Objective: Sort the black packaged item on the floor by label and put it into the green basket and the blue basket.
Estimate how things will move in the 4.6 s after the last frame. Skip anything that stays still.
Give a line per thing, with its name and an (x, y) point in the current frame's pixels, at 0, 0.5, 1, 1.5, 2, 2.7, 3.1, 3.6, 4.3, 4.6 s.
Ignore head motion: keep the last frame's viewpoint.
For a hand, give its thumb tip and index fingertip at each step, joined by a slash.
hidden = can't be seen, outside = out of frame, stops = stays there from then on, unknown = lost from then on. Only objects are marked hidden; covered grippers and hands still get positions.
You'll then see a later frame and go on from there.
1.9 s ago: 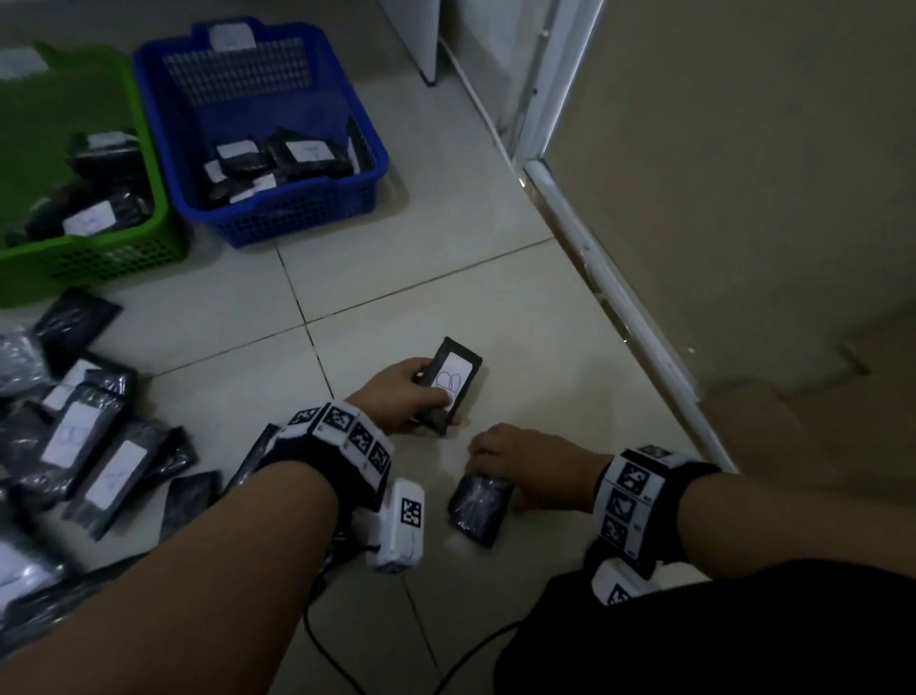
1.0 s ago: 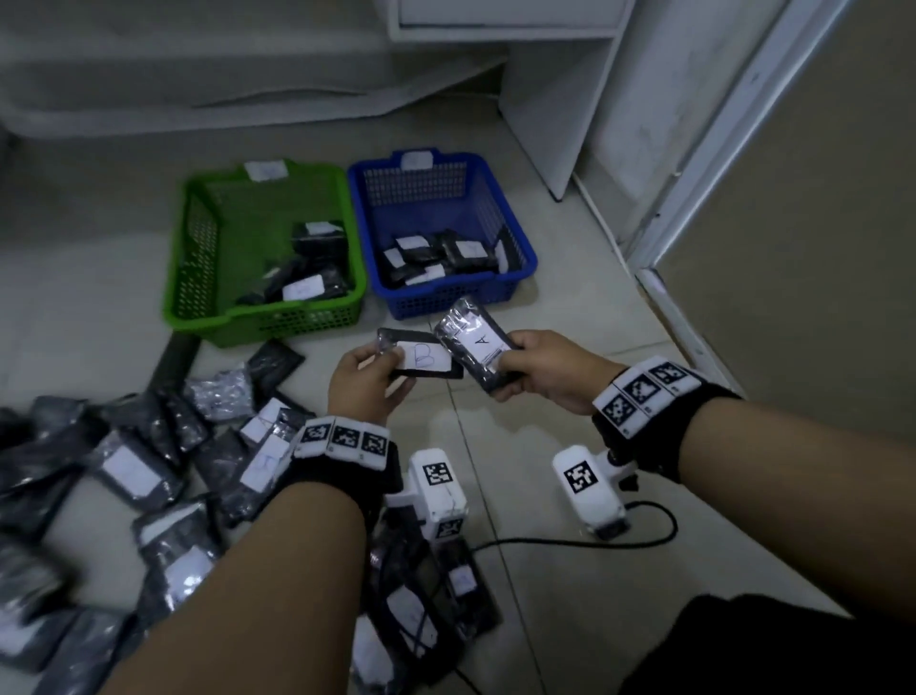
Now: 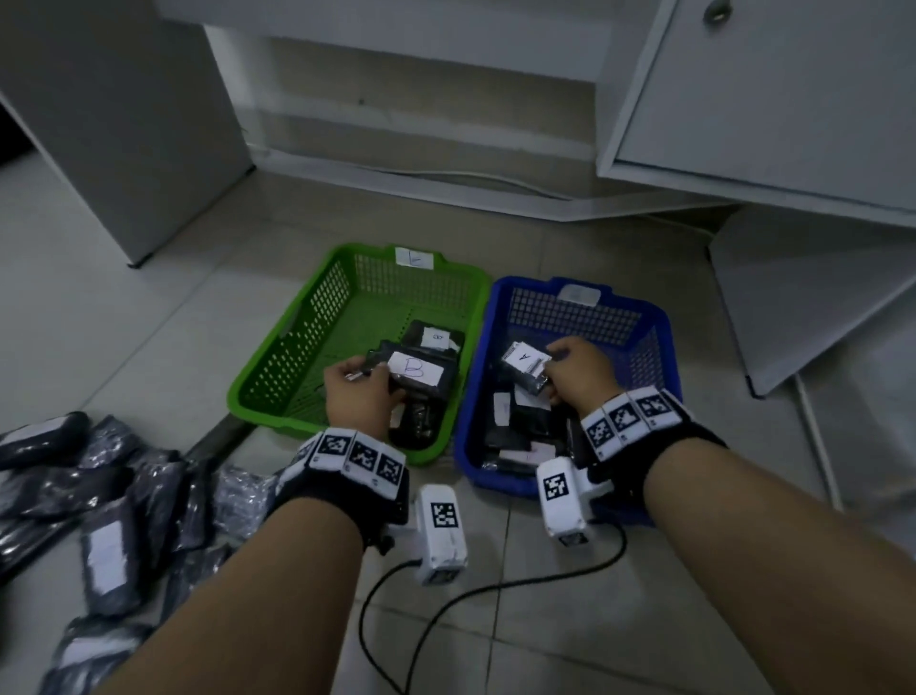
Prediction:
black packet labeled B: (415, 370) (392, 359) (366, 329) stops
black packet labeled B: hidden hidden hidden (265, 566) (217, 550) (300, 420) (349, 381) (316, 367) stops
black packet labeled B: hidden hidden hidden hidden (287, 534) (389, 410) (416, 397) (373, 397) stops
large black packet labeled B: (316, 475) (316, 475) (316, 475) (316, 475) (316, 475) (316, 475) (316, 475) (316, 475) (299, 491) (307, 502)
left hand: (385, 374)/(364, 367) (381, 364)/(368, 355) (341, 375)/(350, 357) (254, 599)/(243, 570) (204, 553)/(198, 556) (285, 448)/(272, 422) (327, 391)/(314, 378) (325, 397)/(326, 391) (260, 609)/(249, 543) (253, 609)/(260, 557)
right hand: (548, 366)/(545, 353) (532, 364)/(523, 357) (442, 409)/(450, 396) (309, 571)/(289, 543) (303, 546)/(300, 532) (421, 421)/(422, 401) (433, 403)/(439, 382) (403, 414)/(394, 401) (320, 512)/(296, 465) (330, 512)/(326, 502)

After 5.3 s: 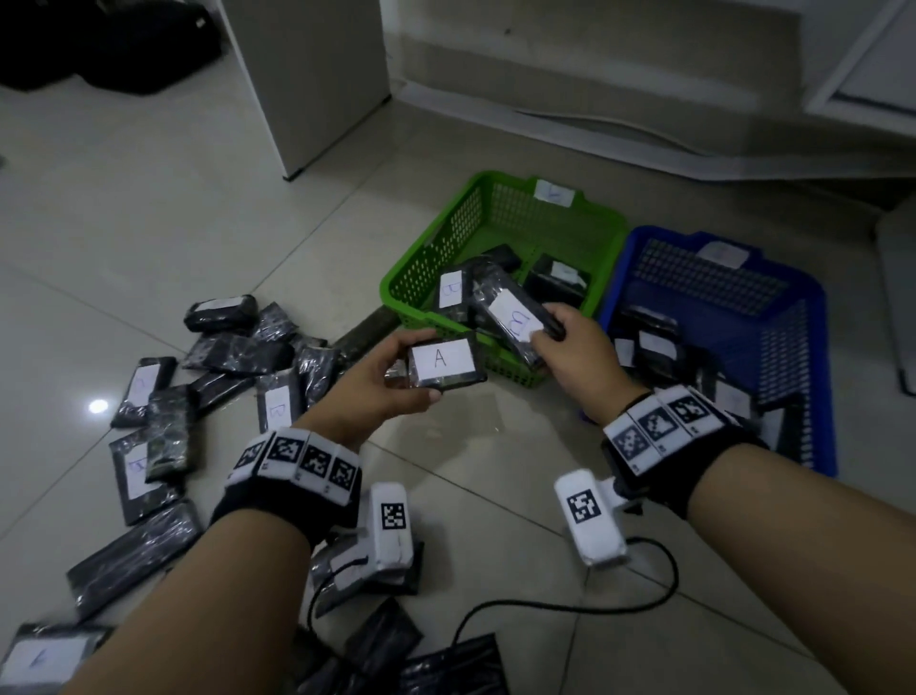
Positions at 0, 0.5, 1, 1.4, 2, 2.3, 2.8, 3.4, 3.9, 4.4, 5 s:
black packet labeled A: (444, 361) (526, 338) (673, 324) (722, 347) stops
black packet labeled A: hidden hidden hidden hidden hidden hidden (398, 553) (404, 418) (479, 354) (628, 349) (654, 357)
black packet labeled A: (455, 669) (455, 669) (455, 669) (455, 669) (455, 669) (455, 669) (445, 646) (509, 402) (616, 309) (663, 361) hidden
left hand: (435, 400)/(434, 340) (517, 375)/(507, 317) (680, 348)/(659, 299) (707, 359)/(702, 339) (552, 435)/(586, 426) (428, 538)/(444, 531) (388, 581)/(384, 516) (392, 432)/(408, 415) (488, 381)/(477, 345) (628, 373)/(626, 329) (562, 398)/(592, 392)
right hand: (532, 332)/(527, 313) (608, 343)/(596, 332) (703, 433)/(718, 447) (753, 445)/(765, 472) (703, 487)/(697, 430) (509, 584)/(489, 572) (479, 652)/(458, 621) (512, 441)/(541, 399) (602, 340)/(646, 321) (691, 397)/(691, 374) (653, 431)/(641, 419)

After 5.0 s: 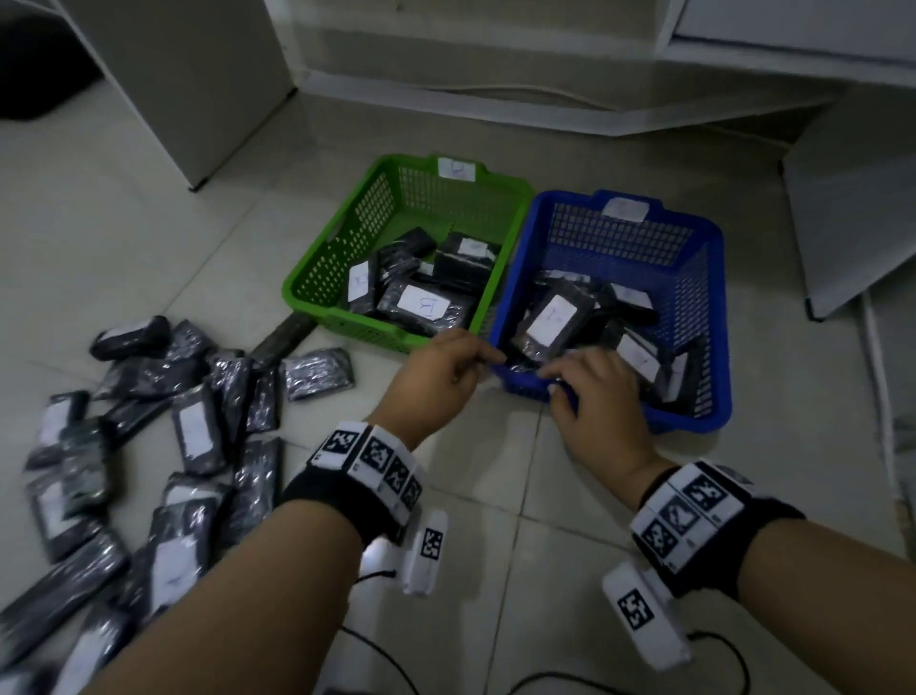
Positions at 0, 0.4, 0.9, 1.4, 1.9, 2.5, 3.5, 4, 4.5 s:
black packet labeled B: hidden (313, 565) (217, 514) (259, 424) (336, 333) (413, 253) (416, 280) stops
black packet labeled B: (308, 636) (308, 636) (289, 663) (370, 411) (431, 299) (455, 282) stops
black packet labeled B: (230, 390) (230, 390) (230, 390) (230, 390) (230, 390) (230, 390) (230, 390) (244, 387) (283, 357)
shiny wrapped packet labeled B: (318, 373) (318, 373) (318, 373) (318, 373) hidden hidden (309, 373) (327, 375) (370, 337)
left hand: (462, 374)/(489, 363) (330, 567)/(331, 519) (231, 497)/(234, 498) (267, 443)/(273, 391) (335, 353)/(317, 334) (390, 262)/(376, 251) (265, 437)/(245, 388) (256, 417)/(232, 377) (272, 357)/(267, 341)
right hand: (551, 392)/(541, 382) (403, 503)/(374, 494) (318, 651)/(290, 607) (389, 433)/(388, 423) (448, 319)/(440, 313) (480, 293)/(470, 282) (331, 397)/(302, 354) (324, 377)/(326, 373) (370, 323)/(359, 327)

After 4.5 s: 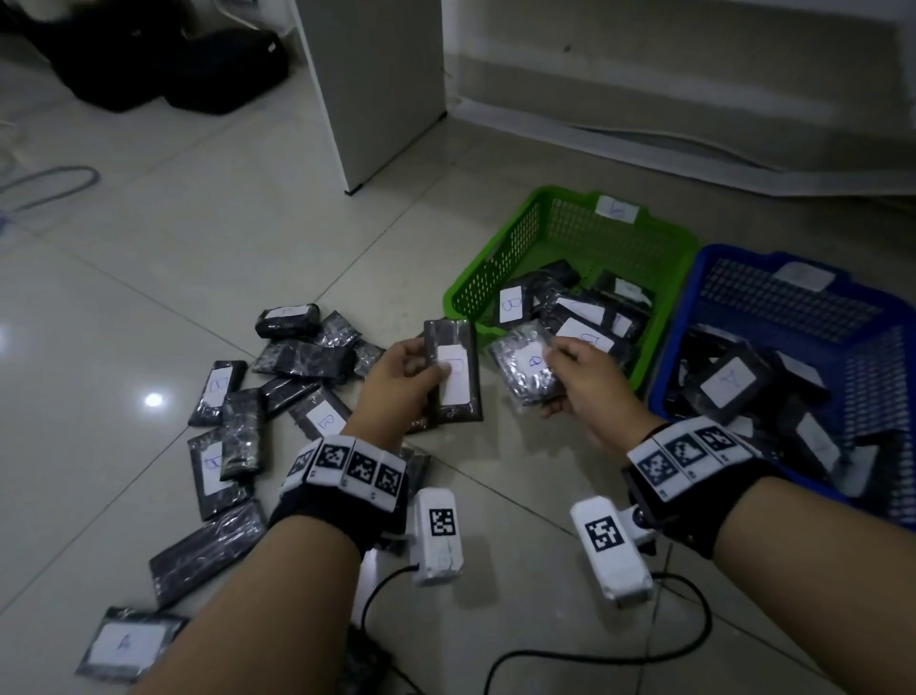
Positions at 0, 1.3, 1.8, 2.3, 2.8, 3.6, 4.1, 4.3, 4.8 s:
black packet labeled B: (454, 370) (537, 283) (496, 328) stops
shiny wrapped packet labeled B: (527, 364) (606, 328) stops
large black packet labeled A: (320, 542) (320, 542) (320, 542) (320, 542) (320, 542) (333, 524) (376, 396) (426, 365) (576, 352)
long black packet labeled B: (412, 470) (412, 470) (412, 470) (412, 470) (412, 470) (395, 528) (458, 406) (514, 369) (530, 358)
green plastic basket: (572, 279) (572, 279) (571, 298) (561, 314) (550, 333) stops
left hand: (444, 368)/(435, 351) (539, 312)/(535, 293) (526, 363)/(519, 355) (548, 407)/(559, 391) (490, 451)/(505, 414) (335, 507)/(310, 471) (350, 388)/(347, 374) (414, 375)/(398, 344) (558, 366)/(543, 329)
right hand: (543, 352)/(530, 354) (610, 373)/(622, 338) (609, 392)/(622, 355) (668, 448)/(660, 419) (607, 469)/(589, 446) (429, 508)/(407, 492) (485, 398)/(477, 406) (544, 370)/(533, 372) (657, 362)/(633, 347)

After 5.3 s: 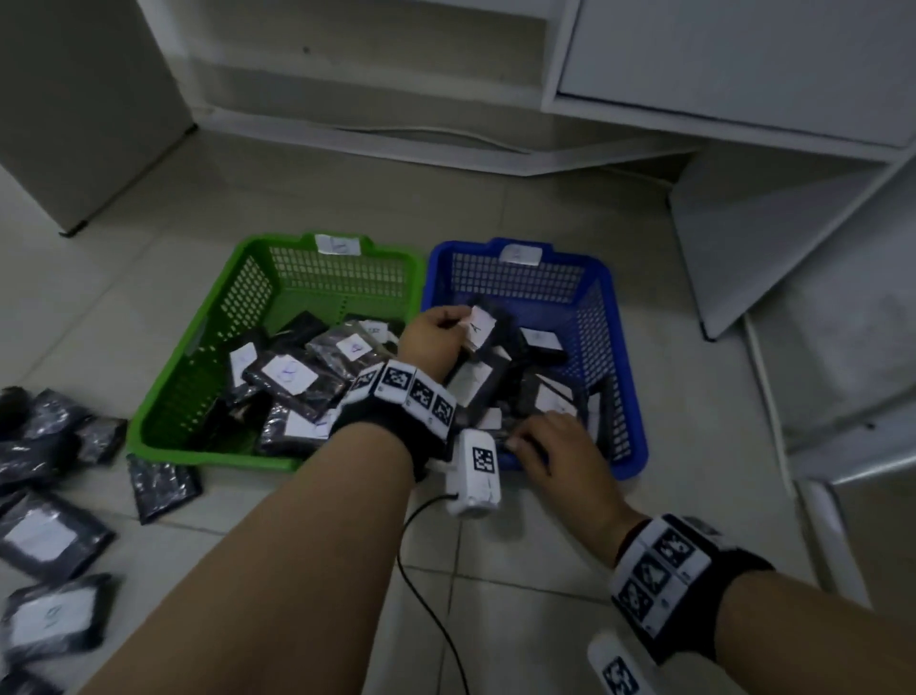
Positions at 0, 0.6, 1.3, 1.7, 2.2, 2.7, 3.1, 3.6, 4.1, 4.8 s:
black packet labeled A: hidden hidden outside outside outside (208, 475) (444, 355) (534, 322) (534, 339) (534, 339)
black packet labeled A: hidden hidden outside outside (111, 624) (326, 364) (533, 323) (567, 340) stops
left hand: (466, 328)/(474, 315) (269, 453)/(284, 446) outside outside outside/(7, 690) (184, 491)/(159, 427) (430, 367)/(416, 340) (537, 339)/(524, 305) (484, 388)/(507, 375) outside
right hand: (509, 442)/(517, 456) (373, 513)/(347, 495) outside outside (131, 624)/(104, 621) (349, 365)/(341, 351) (548, 332)/(555, 318) (602, 381)/(584, 362) (576, 446)/(559, 447) outside

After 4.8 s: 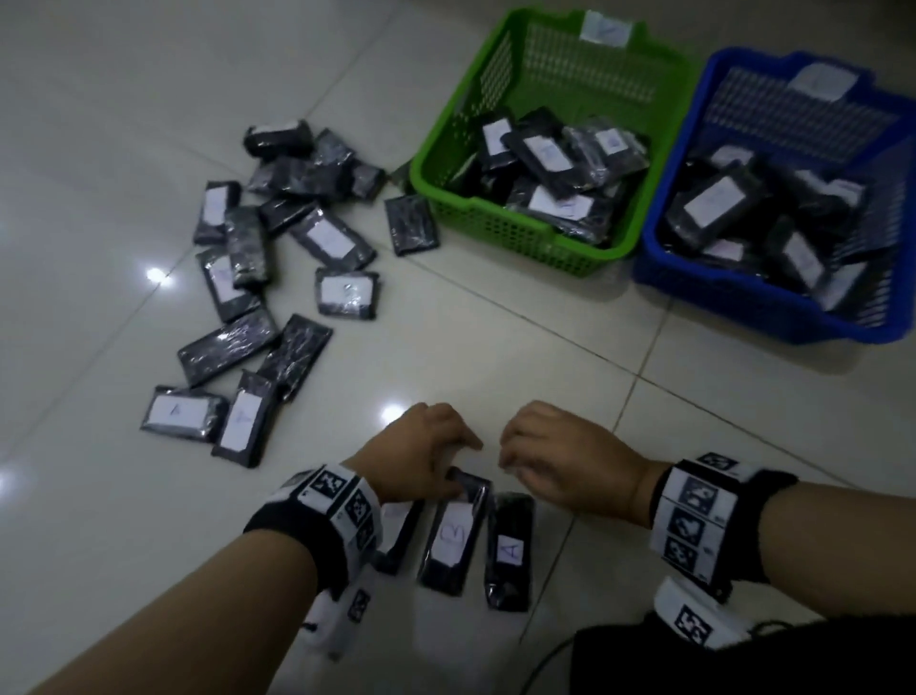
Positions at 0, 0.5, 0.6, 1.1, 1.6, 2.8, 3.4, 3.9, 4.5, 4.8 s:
long black packet labeled B: (455, 532) (460, 504) (468, 473) (521, 299) (492, 211) (580, 112) stops
narrow black packet labeled A: (510, 550) (513, 545) (509, 527) (574, 336) (605, 151) (793, 139) (767, 125) stops
long black packet labeled A: (396, 530) (396, 530) (396, 530) (396, 530) (396, 530) (396, 530) (396, 530) (389, 520) (371, 324) (387, 243)
black packet labeled A: (245, 418) (245, 418) (245, 418) (245, 418) (245, 418) (245, 418) (245, 418) (245, 418) (270, 370) (328, 291)
left hand: (468, 502)/(478, 455) (459, 482)/(459, 451) (466, 440)/(466, 418) (515, 256)/(510, 273) (492, 218)/(486, 181) (677, 213)/(699, 194) (542, 236)/(573, 224) (312, 426)/(331, 416) (288, 374)/(276, 346) (326, 269)/(311, 259)
right hand: (511, 478)/(501, 466) (529, 547)/(507, 493) (531, 523)/(520, 477) (603, 321)/(594, 307) (633, 145)/(637, 153) (809, 150)/(810, 152) (657, 239)/(641, 223) (434, 503)/(378, 475) (408, 327)/(387, 297) (427, 235)/(420, 214)

